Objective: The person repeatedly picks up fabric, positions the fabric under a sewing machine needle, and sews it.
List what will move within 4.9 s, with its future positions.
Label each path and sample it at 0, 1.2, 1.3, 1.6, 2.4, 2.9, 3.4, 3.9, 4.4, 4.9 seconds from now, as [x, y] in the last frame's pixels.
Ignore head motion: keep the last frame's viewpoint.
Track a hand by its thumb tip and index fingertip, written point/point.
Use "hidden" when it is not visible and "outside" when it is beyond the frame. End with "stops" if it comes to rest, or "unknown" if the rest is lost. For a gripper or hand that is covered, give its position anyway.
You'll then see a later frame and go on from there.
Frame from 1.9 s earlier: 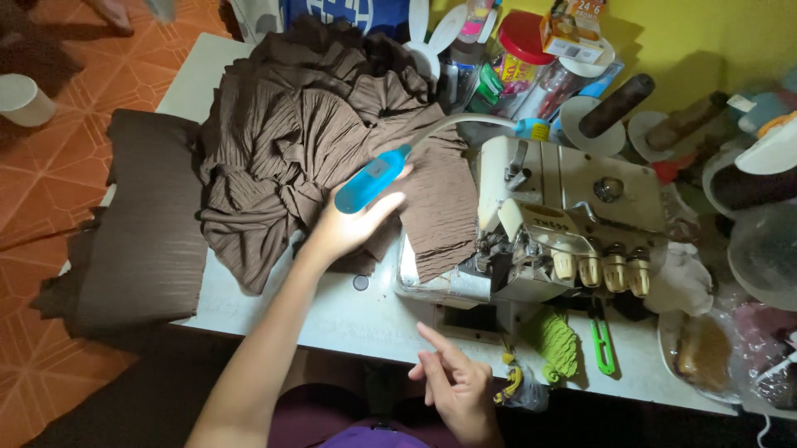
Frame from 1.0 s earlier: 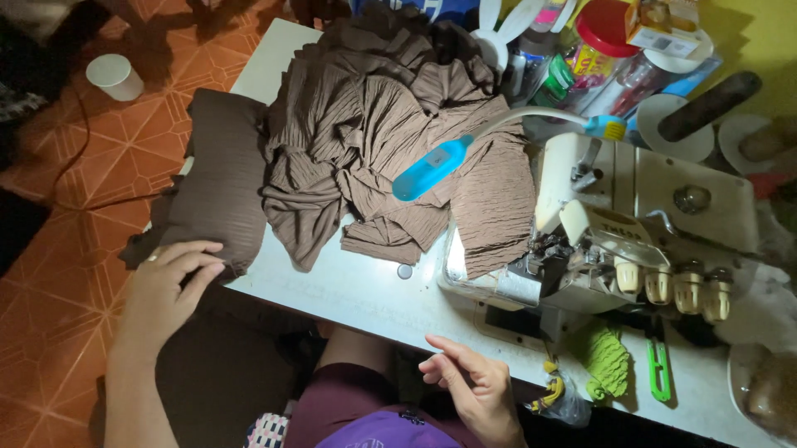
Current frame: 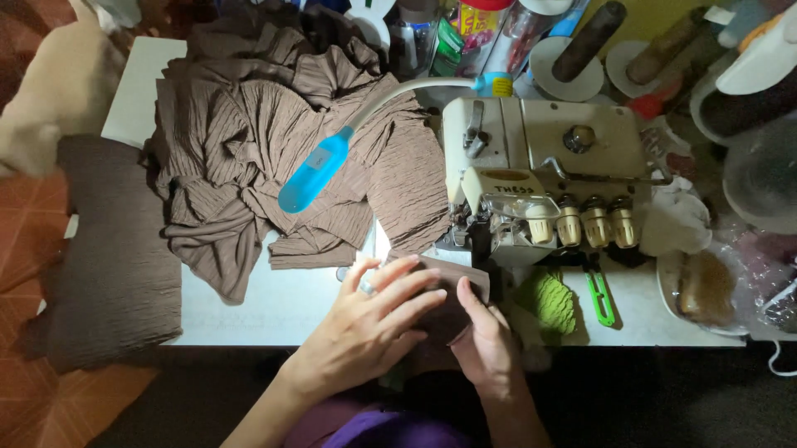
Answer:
brown ribbed fabric piece: [442, 305] [425, 285] [426, 282] [425, 274] [416, 258] [423, 247] [407, 204] [403, 179] [408, 163] [408, 163]
left hand: [423, 326]/[438, 294] [441, 220]/[411, 226] [441, 220]/[413, 225] [442, 263]/[435, 234] [409, 186]/[405, 168] [437, 286]/[436, 225] [425, 208]/[419, 152] [401, 156]/[396, 109] [190, 340]/[135, 320] [109, 330]/[115, 333]
right hand: [463, 281]/[439, 267] [430, 319]/[417, 307] [428, 318]/[415, 311] [425, 328]/[421, 313] [428, 341]/[473, 299] [440, 324]/[459, 294] [435, 284]/[441, 255] [420, 309]/[429, 266] [418, 351]/[407, 325] [369, 358]/[353, 340]

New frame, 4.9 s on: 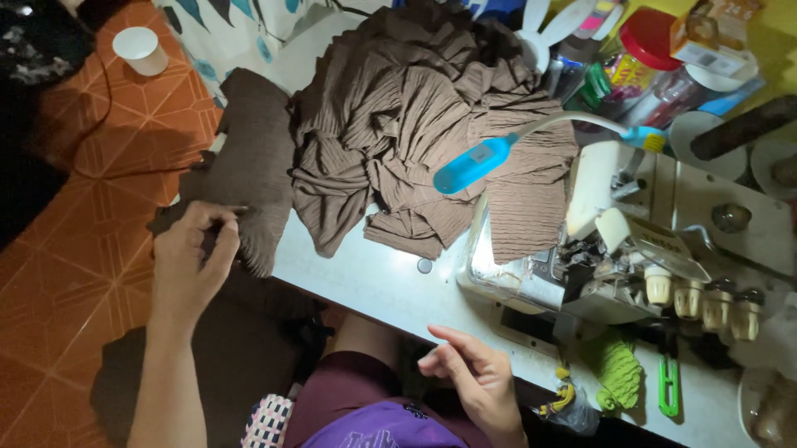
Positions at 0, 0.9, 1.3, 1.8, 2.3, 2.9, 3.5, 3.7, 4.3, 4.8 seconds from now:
brown ribbed fabric piece: [253, 174] [524, 281] [521, 290] [525, 305] [513, 290] [510, 245] [490, 187] [487, 164] [489, 120] [489, 120]
brown ribbed fabric piece: hidden hidden hidden hidden hidden hidden hidden [280, 159] [280, 159] [256, 169]
left hand: [243, 236]/[246, 240] [518, 390]/[546, 363] [541, 343]/[550, 291] [539, 313]/[559, 268] [547, 257]/[559, 206] [545, 173]/[526, 130] [484, 84]/[452, 42] [469, 64]/[441, 15] [318, 232]/[301, 204] [268, 254]/[243, 233]
right hand: [441, 347]/[429, 325] [503, 327]/[504, 311] [485, 348]/[480, 353] [495, 349]/[490, 334] [491, 356]/[489, 346] [502, 358]/[547, 336] [528, 324]/[543, 306] [544, 309]/[547, 289] [528, 329]/[534, 306] [479, 344]/[472, 324]

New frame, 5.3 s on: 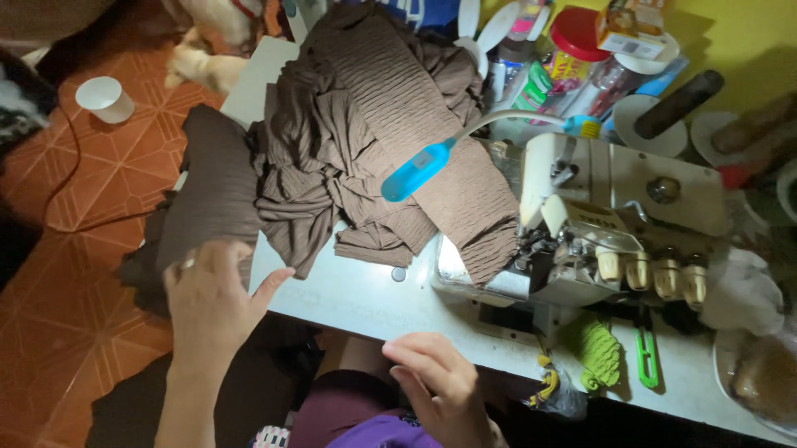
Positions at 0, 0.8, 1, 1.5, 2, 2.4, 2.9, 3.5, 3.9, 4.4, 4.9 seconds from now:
brown ribbed fabric piece: [214, 205] [433, 402] [436, 386] [474, 309] [480, 301] [485, 288] [489, 287] [475, 257] [479, 252] [483, 230] [476, 205]
left hand: [274, 270]/[247, 267] [427, 416]/[413, 406] [401, 391]/[425, 371] [468, 263]/[471, 262] [493, 247]/[462, 249] [490, 226]/[459, 227] [498, 290]/[510, 234] [492, 203]/[485, 152] [478, 257]/[481, 234] [494, 259]/[493, 203] [478, 193]/[472, 147]
right hand: [402, 363]/[395, 346] [424, 412]/[430, 409] [435, 385]/[450, 404] [473, 348]/[469, 344] [459, 347]/[452, 331] [474, 331]/[463, 319] [469, 337]/[461, 331] [471, 341]/[485, 318] [485, 343]/[511, 320] [497, 311]/[508, 289] [500, 300]/[507, 270]

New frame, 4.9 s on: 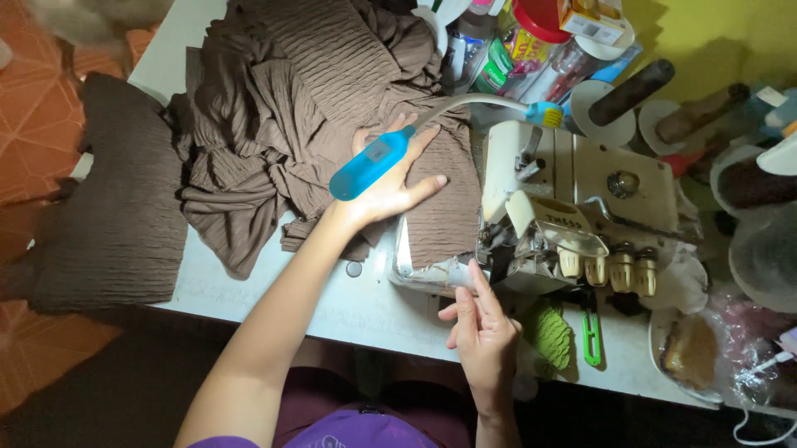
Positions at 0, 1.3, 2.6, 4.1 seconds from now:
brown ribbed fabric piece: [115, 205] [129, 201] [452, 293] [442, 258]
left hand: [442, 181]/[435, 130] [192, 290]/[205, 280] [472, 326]/[481, 279] [461, 194]/[464, 167]
right hand: [464, 296]/[471, 264] [362, 339]/[332, 326] [435, 346]/[428, 327] [429, 344]/[428, 335]

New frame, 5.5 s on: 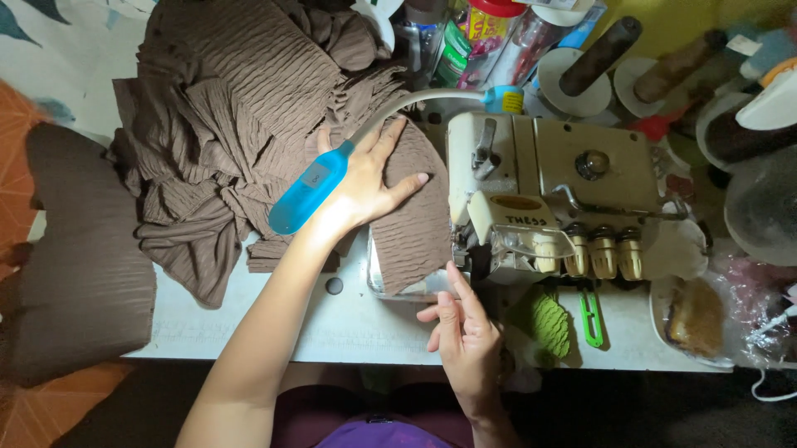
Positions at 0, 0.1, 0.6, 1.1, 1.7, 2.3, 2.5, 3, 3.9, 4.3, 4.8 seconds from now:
brown ribbed fabric piece: [411, 212] [412, 206] [410, 190] [410, 190] [410, 190] [410, 190] [410, 190] [410, 190] hidden hidden hidden
brown ribbed fabric piece: hidden hidden [68, 254] [70, 249] outside [437, 302] [425, 330] [427, 311] [420, 286] [419, 279] [419, 271]
left hand: [428, 177]/[407, 121] [424, 168]/[400, 114] [268, 246]/[255, 232] [78, 330]/[86, 325] [362, 410]/[373, 416] [415, 305]/[432, 303] [412, 282]/[424, 281] [450, 242]/[436, 231] [435, 246]/[437, 183] [422, 219]/[427, 197] [439, 295]/[436, 228]
right hand: [445, 301]/[450, 267] [442, 304]/[448, 269] [423, 347]/[416, 319] [377, 350]/[363, 333] [339, 432]/[332, 411] [466, 301]/[451, 281] [454, 339]/[432, 311] [419, 366]/[405, 348] [419, 363]/[436, 336] [427, 366]/[474, 323] [438, 341]/[454, 313]

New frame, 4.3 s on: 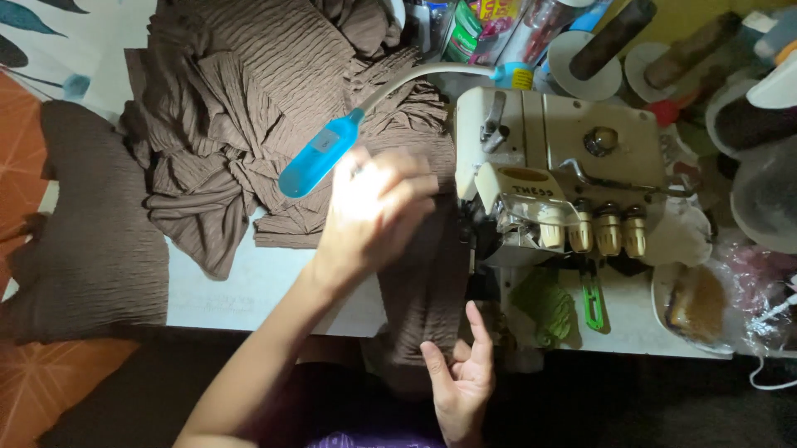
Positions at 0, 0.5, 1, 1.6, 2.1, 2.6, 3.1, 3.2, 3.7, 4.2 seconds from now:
brown ribbed fabric piece: [421, 261] [422, 252] [415, 203] [416, 172] stops
brown ribbed fabric piece: hidden hidden hidden [58, 250] [65, 246] [198, 278] [404, 323] [415, 295] [423, 312] [416, 299]
left hand: [425, 201]/[431, 178] [441, 275]/[439, 210] [432, 195]/[424, 131] [342, 190]/[343, 160] [115, 310]/[112, 318] [295, 352]/[296, 323] [377, 419]/[418, 413] [400, 410]/[387, 378] [423, 289]/[373, 314] [409, 257]/[407, 243]
right hand: [427, 347]/[474, 306] [438, 323]/[455, 296] [450, 282]/[454, 255] [438, 317]/[446, 279] [400, 340]/[389, 318] [332, 306]/[275, 313] [405, 289]/[364, 250] [426, 305]/[381, 330] [401, 389]/[396, 354] [417, 329]/[408, 331]

